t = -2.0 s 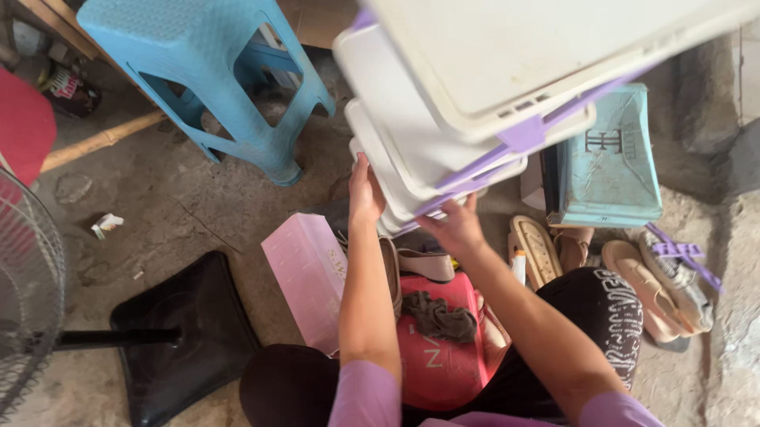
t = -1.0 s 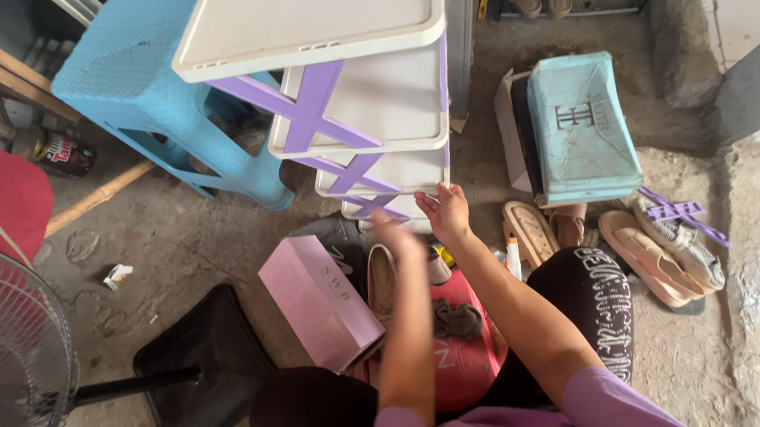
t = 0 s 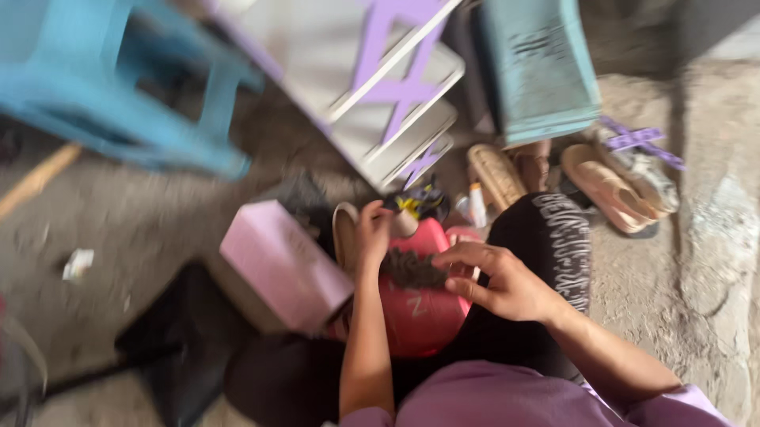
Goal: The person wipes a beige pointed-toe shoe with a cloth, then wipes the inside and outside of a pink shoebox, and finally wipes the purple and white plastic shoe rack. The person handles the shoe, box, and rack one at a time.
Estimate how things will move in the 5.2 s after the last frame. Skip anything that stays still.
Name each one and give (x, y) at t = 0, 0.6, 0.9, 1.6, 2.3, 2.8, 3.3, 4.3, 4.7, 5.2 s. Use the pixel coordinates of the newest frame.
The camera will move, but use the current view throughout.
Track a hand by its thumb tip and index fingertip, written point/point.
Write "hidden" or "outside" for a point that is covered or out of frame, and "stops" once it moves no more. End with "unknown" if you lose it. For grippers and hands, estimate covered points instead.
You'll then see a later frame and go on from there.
grey wiping cloth: (413, 270) (439, 254) (535, 207) (681, 191) (650, 178) (603, 202) (531, 148) (391, 192) (385, 189) (381, 200)
purple X-shaped plastic brace: (636, 139) (636, 139) (636, 139) (636, 139) (663, 133) (576, 171) (520, 161) (384, 223) (398, 225) (423, 242)
left hand: (389, 221)/(383, 205) (426, 237)/(428, 234) (480, 196)/(489, 187) (643, 170)/(650, 172) (627, 167)/(612, 145) (560, 197)/(565, 175) (492, 163)/(504, 150) (371, 208)/(381, 191) (394, 211)/(398, 197) (422, 225)/(421, 224)
right hand: (452, 288)/(439, 268) (504, 272)/(488, 235) (564, 239)/(550, 166) (683, 204)/(711, 165) (623, 186)/(625, 180) (603, 224)/(598, 200) (535, 194)/(542, 159) (417, 194)/(402, 180) (414, 201)/(399, 188) (413, 218)/(395, 203)

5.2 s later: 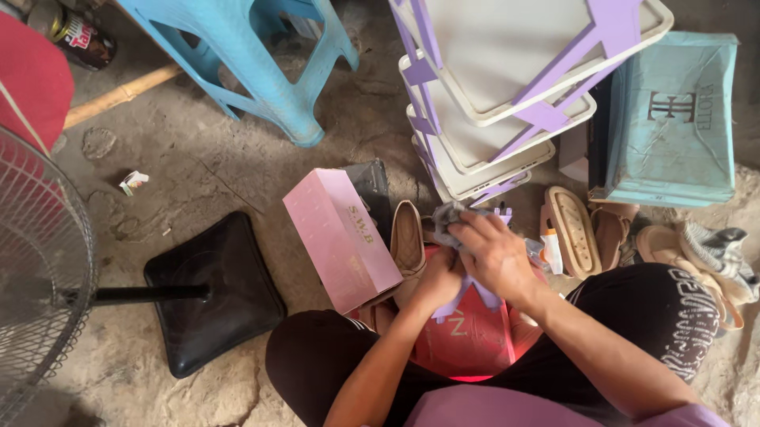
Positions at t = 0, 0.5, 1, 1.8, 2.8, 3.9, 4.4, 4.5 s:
purple and white plastic shoe rack: (511, 83) (511, 83) (511, 83) (511, 83) (513, 47) (500, 47) (483, 62) (493, 67)
grey wiping cloth: (449, 222) (446, 220) (482, 233) (557, 159) (518, 128) (535, 125) (528, 157) (501, 164)
purple X-shaped plastic brace: (465, 273) (430, 222) (402, 204) (456, 210) (464, 314) stops
left hand: (463, 253)/(462, 252) (418, 219)/(425, 208) (377, 211)/(382, 198) (434, 212)/(444, 212) (466, 84)/(462, 81) (451, 83)/(447, 77) (407, 130)/(408, 114) (412, 134)/(412, 117)
right hand: (469, 248)/(456, 227) (462, 246)/(452, 225) (486, 221)/(484, 203) (563, 153)/(574, 130) (514, 154)/(499, 137) (542, 131)/(545, 104) (526, 174)/(540, 148) (503, 183)/(509, 154)

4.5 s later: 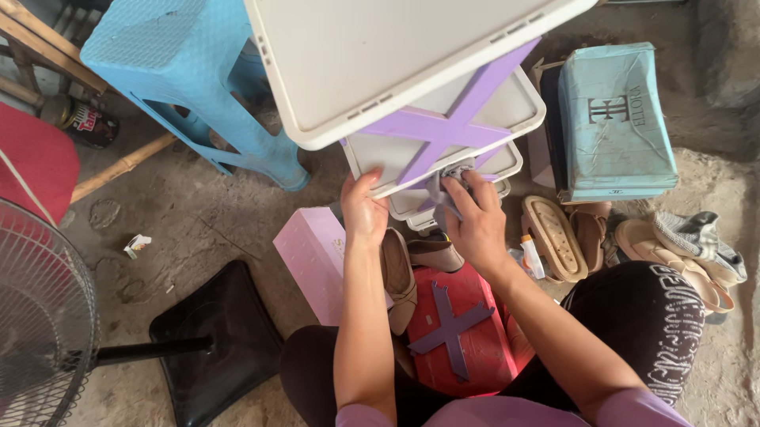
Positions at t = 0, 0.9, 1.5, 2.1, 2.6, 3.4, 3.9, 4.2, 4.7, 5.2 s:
purple and white plastic shoe rack: (433, 107) (436, 114) (438, 107) (436, 114) (432, 102) (410, 82) (418, 75) (421, 84) (436, 77) (436, 77)
grey wiping cloth: (450, 190) (462, 180) (472, 169) (456, 187) (453, 154) (442, 134) (410, 144) (458, 234) (477, 200) (465, 177)
left hand: (371, 172)/(370, 157) (385, 173)/(383, 156) (389, 174)/(388, 157) (384, 182)/(380, 162) (384, 180)/(382, 164) (378, 144)/(375, 131) (388, 139)/(386, 124) (378, 142)/(380, 142) (441, 206)/(461, 198) (419, 188)/(421, 193)
right hand: (456, 207)/(454, 180) (471, 201)/(474, 179) (482, 158)/(475, 130) (484, 187)/(476, 152) (455, 194)/(452, 173) (446, 161)/(434, 141) (420, 160)/(413, 141) (470, 203)/(460, 189) (475, 209)/(487, 184) (467, 192)/(461, 177)

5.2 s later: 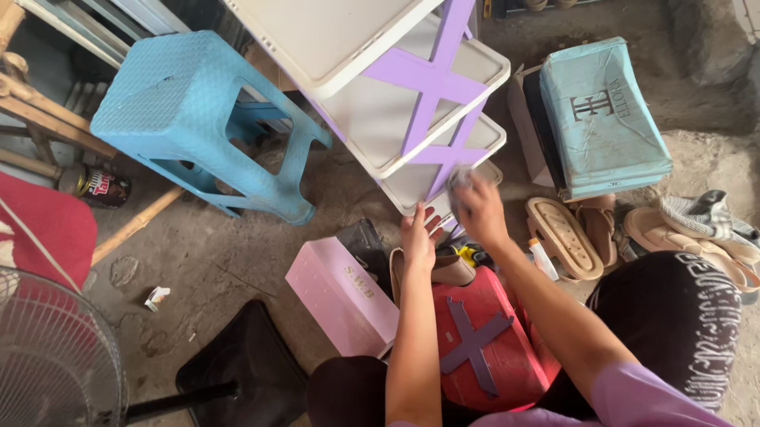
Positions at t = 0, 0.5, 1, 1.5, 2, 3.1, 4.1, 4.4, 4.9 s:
purple and white plastic shoe rack: (410, 101) (416, 115) (414, 120) (434, 116) (414, 131) (418, 128) (420, 144) stops
grey wiping cloth: (460, 190) (467, 193) (444, 232) (450, 224) (457, 217) (453, 211) (502, 266) (492, 252) (471, 256)
beige pointed-toe flat shoe: (451, 268) (451, 268) (451, 268) (451, 268) (451, 268) (451, 268) (448, 267) (465, 297) (471, 306)
left hand: (418, 206)/(421, 210) (415, 206)/(420, 212) (422, 238)/(425, 236) (424, 231)/(429, 231) (411, 244)/(419, 243) (400, 232)/(402, 229) (465, 268)/(447, 247) (490, 302)/(473, 310) (410, 251)/(418, 259)
right hand: (464, 204)/(456, 190) (471, 202)/(466, 184) (453, 224)/(449, 210) (472, 211)/(463, 203) (463, 231)/(450, 223) (461, 229)/(448, 212) (496, 253)/(490, 241) (495, 244)/(489, 230) (463, 246)/(455, 230)

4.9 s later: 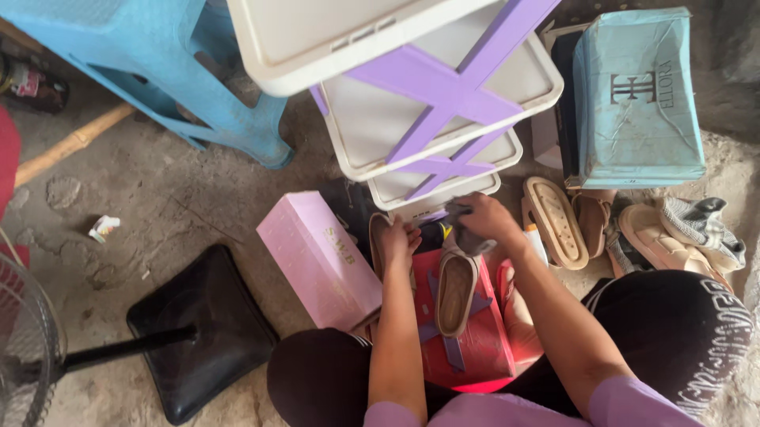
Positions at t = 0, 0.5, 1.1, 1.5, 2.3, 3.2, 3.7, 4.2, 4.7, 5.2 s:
purple and white plastic shoe rack: (433, 95) (433, 91) (445, 84) (450, 96) (463, 87) (434, 92) (415, 91) (446, 70) (444, 76) (449, 77)
grey wiping cloth: (468, 230) (510, 191) (578, 144) (485, 148) (285, 78) (619, 69) (537, 41) (571, 176) (495, 173) (429, 200)
left hand: (400, 216)/(407, 225) (390, 219)/(389, 219) (353, 135)/(330, 107) (380, 156)/(344, 120) (403, 170)/(359, 138) (467, 143)/(423, 122) (444, 141)/(404, 121) (483, 128)/(420, 81) (399, 189)/(377, 182) (397, 181)/(405, 185)
right hand: (461, 218)/(454, 200) (511, 192)/(512, 174) (590, 146)/(596, 120) (487, 154)/(472, 135) (359, 95)/(323, 66) (593, 95)/(577, 52) outside (575, 171)/(566, 143) (497, 182)/(502, 161) (440, 211)/(430, 199)

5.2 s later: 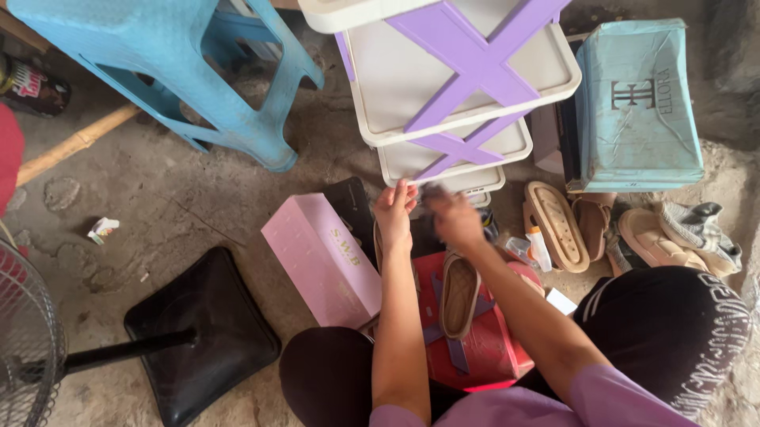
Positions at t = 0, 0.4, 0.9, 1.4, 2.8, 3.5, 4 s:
grey wiping cloth: (435, 199) (465, 194) (409, 219) (428, 219) (506, 274) (491, 333) (491, 333)
beige pointed-toe flat shoe: (460, 291) (460, 291) (460, 291) (460, 291) (450, 285) (442, 309) (444, 324)
dark grey and yellow fabric piece: (484, 223) (484, 223) (484, 223) (484, 223) (484, 223) (463, 230) (494, 237)
left hand: (402, 182)/(408, 186) (390, 201)/(382, 190) (362, 210)/(385, 209) (369, 208)/(382, 208) (441, 268)/(445, 254) (450, 262)/(441, 247) (484, 238)/(443, 190)
right hand: (442, 213)/(432, 200) (469, 205)/(467, 187) (418, 226)/(405, 215) (429, 216)/(426, 207) (496, 261)/(486, 250) (458, 227)/(477, 222) (480, 214)/(476, 207)

